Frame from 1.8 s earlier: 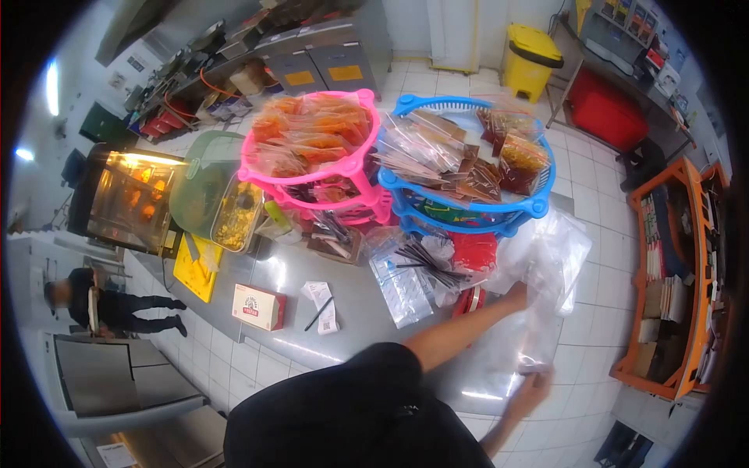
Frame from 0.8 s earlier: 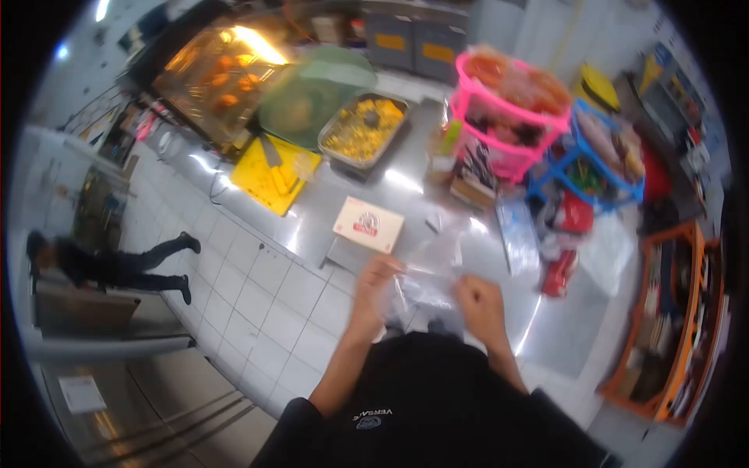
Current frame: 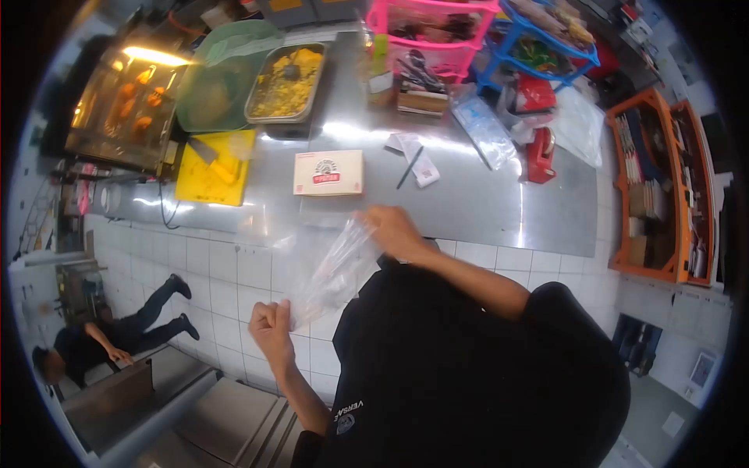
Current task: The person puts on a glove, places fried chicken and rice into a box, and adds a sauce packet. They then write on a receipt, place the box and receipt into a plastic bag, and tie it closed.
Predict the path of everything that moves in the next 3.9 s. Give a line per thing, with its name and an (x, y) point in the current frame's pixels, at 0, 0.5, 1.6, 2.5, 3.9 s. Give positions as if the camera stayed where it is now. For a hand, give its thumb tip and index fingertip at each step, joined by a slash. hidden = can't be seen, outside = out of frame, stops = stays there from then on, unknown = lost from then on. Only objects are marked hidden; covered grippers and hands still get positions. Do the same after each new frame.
clear plastic bag: (325, 267) (318, 256) (333, 306) (324, 232) (212, 183)
red and cream food box: (329, 173) (329, 173) (329, 173) (322, 173) (285, 217)
left hand: (303, 307)/(286, 320) (287, 275)/(284, 292) (304, 346)/(318, 328) (294, 247)/(267, 235) (213, 188)/(214, 176)
right hand: (354, 235)/(365, 238) (354, 241)/(364, 238) (380, 268)/(374, 272) (314, 185)/(306, 161) (283, 238)/(269, 203)

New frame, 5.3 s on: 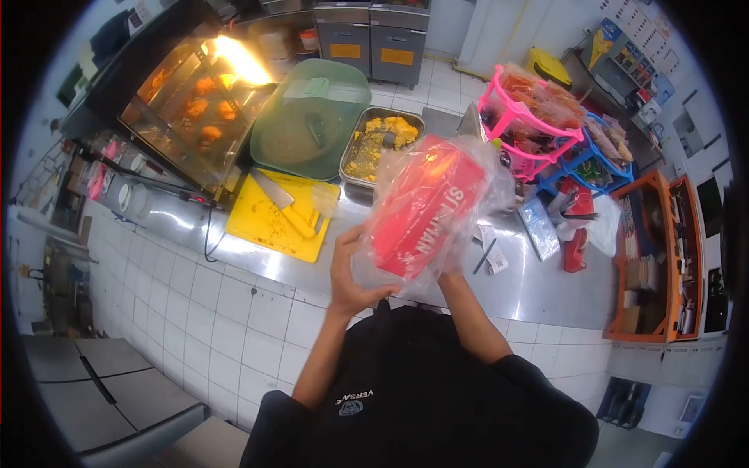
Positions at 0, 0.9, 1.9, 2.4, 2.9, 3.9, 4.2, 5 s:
clear plastic bag: (433, 208) (448, 197) (452, 278) (496, 257) (475, 286) stops
red and cream food box: (424, 207) (457, 186) (439, 270) (489, 263) (456, 279) stops
white paper receipt: (490, 249) (490, 249) (490, 249) (490, 249) (493, 243) (574, 245) (574, 241) (558, 231)
left hand: (398, 274)/(368, 237) (444, 260)/(430, 244) (427, 276)/(419, 276) (437, 247)/(432, 249) (464, 226)/(455, 220) (574, 264)/(570, 252) (572, 245)/(566, 235) (569, 218)/(566, 217)
right hand: (443, 219)/(445, 195) (453, 195)/(488, 176) (450, 288)/(448, 264) (559, 258)/(555, 254) (498, 254)/(502, 253) (586, 236)/(578, 224) (586, 237)/(578, 223) (562, 243)/(554, 242)

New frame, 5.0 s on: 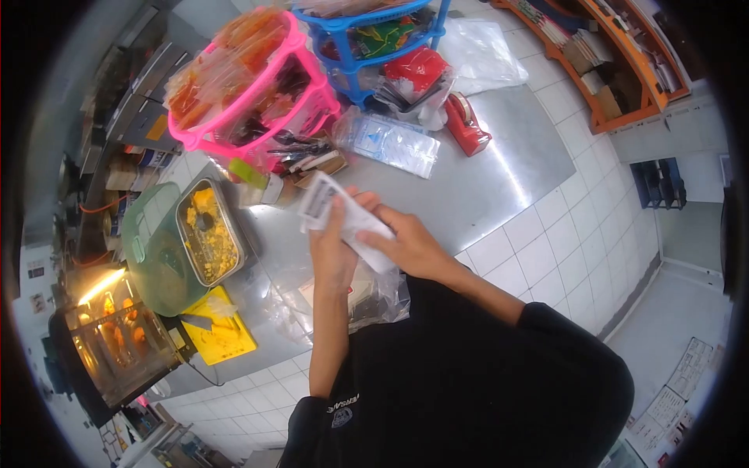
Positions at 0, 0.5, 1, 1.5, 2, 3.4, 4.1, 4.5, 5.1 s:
clear plastic bag: (345, 302) (345, 302) (345, 302) (345, 302) (345, 302) (326, 312) (314, 316) (308, 322) (315, 308)
white paper receipt: (348, 220) (316, 230) (329, 234) (326, 245) (326, 247) (305, 322) (300, 307) (314, 293) hidden
small clear plastic wrapper: (431, 113) (431, 113) (440, 110) (451, 89) (474, 30) hidden hidden hidden hidden
left hand: (340, 199)/(349, 183) (298, 201)/(308, 193) (318, 206)/(325, 202) (313, 218)/(317, 212) (308, 225)/(319, 216) (320, 323)/(309, 320) (274, 330)/(274, 327) (260, 335)/(265, 334) (274, 344)/(272, 339)
right hand: (362, 233)/(363, 226) (438, 107)/(451, 109) (462, 104)/(463, 106) (466, 67)/(467, 66) (535, 18)/(526, 17) (305, 323)/(299, 314) (304, 305)/(308, 299) (322, 289)/(320, 284) (288, 303)/(290, 299)

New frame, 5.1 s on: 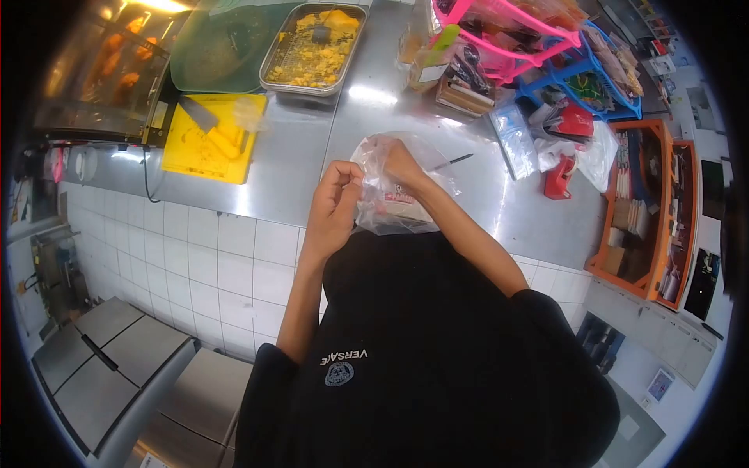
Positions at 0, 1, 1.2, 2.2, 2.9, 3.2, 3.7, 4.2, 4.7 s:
clear plastic bag: (398, 187) (392, 193) (392, 194) (414, 201) (410, 192) (407, 192) (412, 198) (431, 203) (431, 203)
white paper receipt: hidden (400, 193) hidden hidden hidden (391, 172) (395, 178) (411, 184) (413, 186)
left hand: (359, 180)/(360, 175) (393, 191)/(389, 181) (405, 189)/(396, 183) (406, 181)/(398, 165) (408, 205)/(394, 180) (420, 202)/(400, 175) (418, 204)/(400, 179) (432, 201)/(404, 174) (436, 211)/(411, 173)
right hand: (362, 162)/(360, 161) (417, 192)/(406, 181) (406, 193)/(392, 180) (414, 178)/(406, 169) (401, 179)/(392, 164) (405, 175)/(406, 166) (418, 176)/(419, 158) (573, 186)/(573, 189) (557, 208)/(552, 208)

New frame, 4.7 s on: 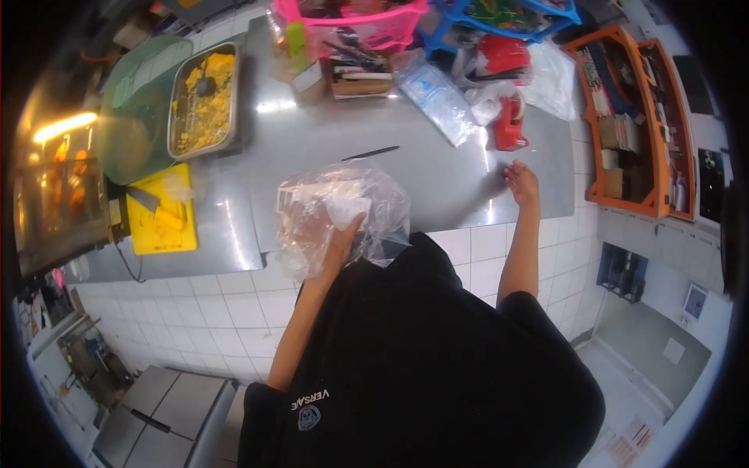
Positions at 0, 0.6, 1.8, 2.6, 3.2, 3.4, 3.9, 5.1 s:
clear plastic bag: (342, 219) (330, 223) (330, 233) (294, 228) (301, 224) (292, 217) (312, 211) (389, 190)
red and cream food box: (334, 213) (334, 213) (334, 213) (334, 213) (334, 213) (334, 213) (326, 195) (404, 183)
white paper receipt: (325, 205) (310, 201) (313, 204) (301, 201) (301, 201) (301, 201) (298, 193) (410, 183)
left hand: (360, 220)/(316, 193) (360, 228)/(314, 202) (355, 224)/(309, 203) (247, 243)/(240, 230) (326, 246)/(310, 210) (335, 229)/(325, 199) (338, 221)/(320, 184) (433, 142)/(417, 143)
right hand: (517, 159)/(513, 161) (348, 222)/(344, 218) (371, 260)/(373, 232) (311, 227)/(310, 219) (323, 208)/(325, 195) (284, 258)/(270, 240) (312, 231)/(317, 214) (409, 196)/(393, 193)

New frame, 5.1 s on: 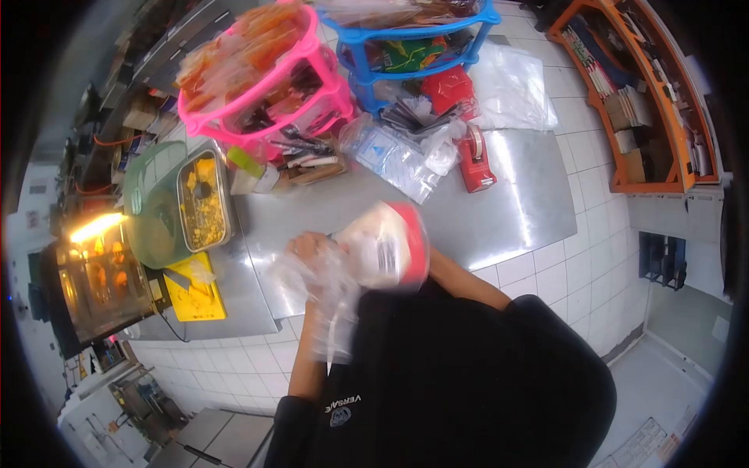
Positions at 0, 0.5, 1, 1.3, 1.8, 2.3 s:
clear plastic bag: (345, 271) (382, 253) (372, 246) stops
red and cream food box: (384, 246) (383, 260) (386, 239) (388, 236) (380, 229) (381, 227)
white paper receipt: (377, 253) (392, 256) (391, 239) (392, 238) (380, 225) (383, 223)
left hand: (347, 240)/(337, 243) (370, 246)/(372, 240) (376, 243)/(371, 242) (376, 248)/(371, 244) (369, 252)/(356, 242) (366, 253)/(357, 242)
right hand: (382, 262)/(371, 260) (408, 99)/(408, 99) (417, 99)/(416, 97) (441, 125)/(444, 128) (375, 259)/(366, 243) (371, 255)/(364, 248)

